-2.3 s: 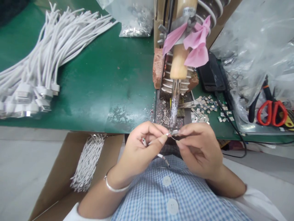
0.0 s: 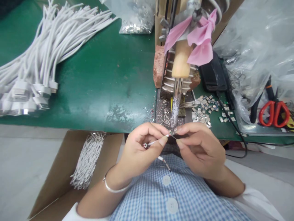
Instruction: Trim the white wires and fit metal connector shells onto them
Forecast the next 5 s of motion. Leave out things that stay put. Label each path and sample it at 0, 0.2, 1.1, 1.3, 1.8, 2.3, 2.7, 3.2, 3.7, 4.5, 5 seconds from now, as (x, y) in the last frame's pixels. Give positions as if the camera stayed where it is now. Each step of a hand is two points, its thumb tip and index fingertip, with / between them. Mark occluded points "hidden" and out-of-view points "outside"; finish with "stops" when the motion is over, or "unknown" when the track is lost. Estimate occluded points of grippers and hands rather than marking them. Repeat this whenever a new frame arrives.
pair of short white cables: (152, 145) (151, 145) (152, 144) (152, 145) (151, 145) (151, 145) (152, 145) (153, 153) (154, 154) (152, 144) (152, 144)
small metal connector: (174, 131) (174, 132) (175, 132) (175, 132) (175, 132) (175, 133) (175, 132) (174, 145) (174, 149) (175, 134) (175, 133)
left hand: (166, 138)/(163, 144) (166, 140)/(163, 144) (167, 138)/(163, 144) (168, 138)/(164, 144) (167, 138)/(163, 145) (166, 138)/(163, 145) (167, 138)/(163, 145) (166, 150)/(166, 156) (167, 153)/(168, 159) (167, 140)/(165, 144) (168, 141)/(166, 145)
right hand: (181, 142)/(181, 147) (182, 142)/(180, 145) (181, 143)/(178, 147) (180, 143)/(177, 146) (179, 141)/(176, 144) (179, 142)/(177, 147) (179, 141)/(176, 146) (182, 146)/(180, 147) (177, 148)/(175, 153) (181, 143)/(180, 146) (179, 142)/(177, 147)

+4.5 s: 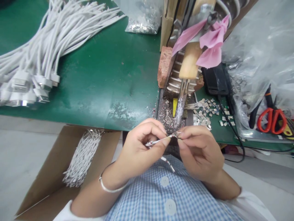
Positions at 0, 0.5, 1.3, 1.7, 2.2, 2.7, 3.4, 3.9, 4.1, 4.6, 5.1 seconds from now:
pair of short white cables: (153, 143) (154, 143) (154, 145) (154, 147) (156, 155) (153, 150) (152, 142) (152, 148) (152, 149) (156, 156) (168, 163)
small metal connector: (177, 134) (177, 133) (176, 135) (177, 138) (177, 158) (177, 144) (177, 134) (177, 139) (177, 142) (178, 161) hidden
left hand: (169, 140)/(167, 144) (169, 140)/(168, 145) (167, 141)/(166, 147) (168, 142)/(167, 147) (168, 146)/(155, 163) (167, 146)/(163, 155) (168, 136)/(163, 145) (166, 141)/(162, 150) (167, 143)/(162, 151) (171, 147)/(158, 162) (173, 168)/(166, 174)
right hand: (182, 143)/(182, 146) (181, 143)/(179, 147) (179, 144)/(179, 150) (182, 147)/(183, 153) (188, 165)/(191, 173) (183, 152)/(184, 160) (181, 142)/(180, 149) (181, 150)/(180, 158) (183, 153)/(182, 160) (191, 171)/(190, 181) (180, 162)/(178, 166)

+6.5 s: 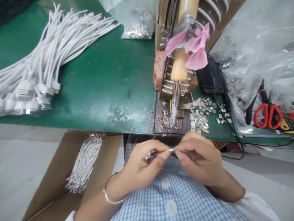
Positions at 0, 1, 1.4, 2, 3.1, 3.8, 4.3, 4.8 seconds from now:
pair of short white cables: (158, 153) (159, 158) (161, 158) (155, 152) (153, 151) (155, 152) (153, 143) (154, 138)
small metal connector: hidden hidden hidden hidden hidden (171, 149) (173, 140) (173, 132)
left hand: (167, 153)/(172, 159) (170, 157)/(172, 164) (171, 159)/(172, 165) (163, 154)/(166, 155) (166, 151)/(166, 155) (166, 152)/(164, 157) (166, 141)/(162, 148) (167, 134)/(165, 141)
right hand: (178, 151)/(175, 153) (179, 155)/(177, 159) (178, 156)/(178, 163) (221, 124)/(217, 125) (220, 130)/(216, 131) (174, 152)/(170, 151) (180, 148)/(177, 149) (181, 143)/(181, 145)

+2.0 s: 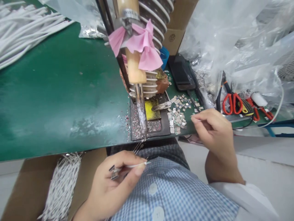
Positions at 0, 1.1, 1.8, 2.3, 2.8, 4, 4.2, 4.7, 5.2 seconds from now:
pair of short white cables: (131, 166) (128, 166) (131, 166) (128, 157) (127, 151) (125, 151) (125, 151) (125, 152) (127, 154)
small metal connector: hidden hidden (148, 159) (149, 148) (148, 139) (148, 139) (147, 139) (148, 139) (148, 142)
left hand: (141, 166)/(143, 167) (143, 162)/(143, 167) (145, 162)/(141, 169) (142, 150)/(138, 160) (142, 143)/(139, 152) (141, 145)/(138, 154) (142, 143)/(139, 152) (141, 144)/(138, 154) (143, 146)/(140, 156)
right hand: (195, 120)/(191, 123) (195, 127)/(191, 129) (153, 160)/(147, 161) (158, 155)/(154, 157) (159, 149)/(155, 154) (157, 149)/(153, 154) (157, 149)/(152, 154) (156, 150)/(152, 154) (158, 150)/(154, 156)

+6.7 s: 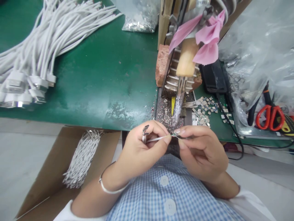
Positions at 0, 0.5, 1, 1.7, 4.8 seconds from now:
pair of short white cables: (155, 139) (153, 157) (155, 158) (154, 160) hidden
left hand: (168, 138)/(167, 145) (164, 145)/(172, 142) (161, 145)/(172, 140) (162, 146)/(171, 139) (4, 98)/(8, 102)

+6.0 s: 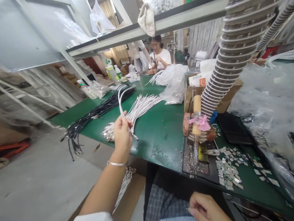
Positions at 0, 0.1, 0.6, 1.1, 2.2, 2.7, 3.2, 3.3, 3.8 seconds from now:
pair of short white cables: (122, 114) (130, 113) (143, 158) (150, 175) hidden (173, 182) (179, 185) (179, 187) (179, 191)
red-handled scissors: hidden hidden hidden hidden outside outside (227, 211) (217, 204) (204, 199)
left hand: (129, 119)/(131, 118) (136, 125)/(136, 124) (149, 181)/(150, 177) (147, 208)/(153, 190) unknown
right hand: (191, 214)/(195, 216) (189, 213)/(194, 216) (171, 194)/(173, 200) (150, 206)/(156, 214) (263, 202)/(250, 205) outside outside/(229, 215) outside/(213, 210) outside/(202, 206)

